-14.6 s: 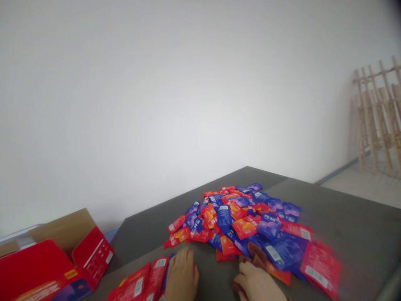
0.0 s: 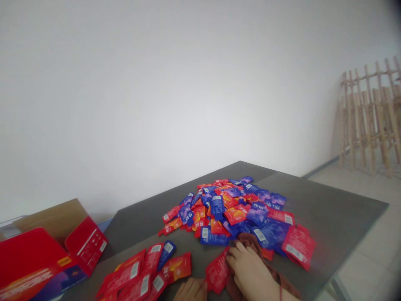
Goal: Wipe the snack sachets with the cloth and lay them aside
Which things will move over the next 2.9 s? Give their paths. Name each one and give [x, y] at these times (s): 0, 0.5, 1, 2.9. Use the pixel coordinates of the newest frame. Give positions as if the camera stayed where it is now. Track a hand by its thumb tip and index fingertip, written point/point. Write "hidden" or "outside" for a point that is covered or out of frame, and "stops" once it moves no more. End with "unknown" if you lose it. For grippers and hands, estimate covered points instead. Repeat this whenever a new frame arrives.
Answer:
brown cloth: [251, 251] [246, 250] [241, 252] [248, 247]
right hand: [231, 268]/[227, 266] [224, 285]/[220, 280] [219, 297]/[217, 296] [226, 282]/[222, 284]

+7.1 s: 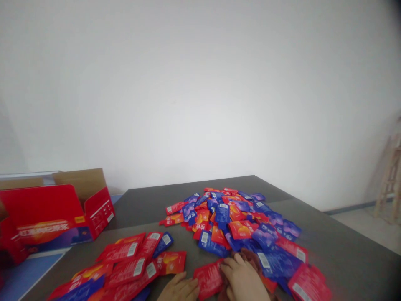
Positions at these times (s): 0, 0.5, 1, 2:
brown cloth: [251, 262] [243, 264] [240, 266] [248, 262]
red snack sachet: hidden hidden [200, 279] [174, 267]
right hand: [230, 283]/[219, 273] [217, 284]/[210, 279] [211, 286]/[204, 281] [230, 283]/[224, 281]

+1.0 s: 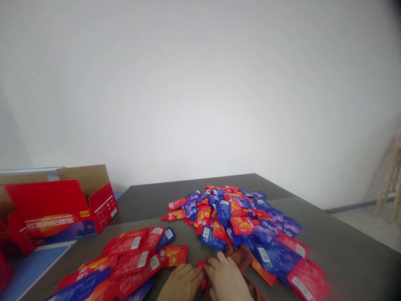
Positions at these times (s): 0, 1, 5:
brown cloth: [241, 261] [249, 257] [241, 256]
red snack sachet: [202, 273] [177, 261] [170, 265]
left hand: [199, 285]/[205, 277] [163, 273]/[170, 271] unknown
right hand: [213, 280]/[206, 275] [232, 278]/[226, 275] [209, 270]/[209, 269]

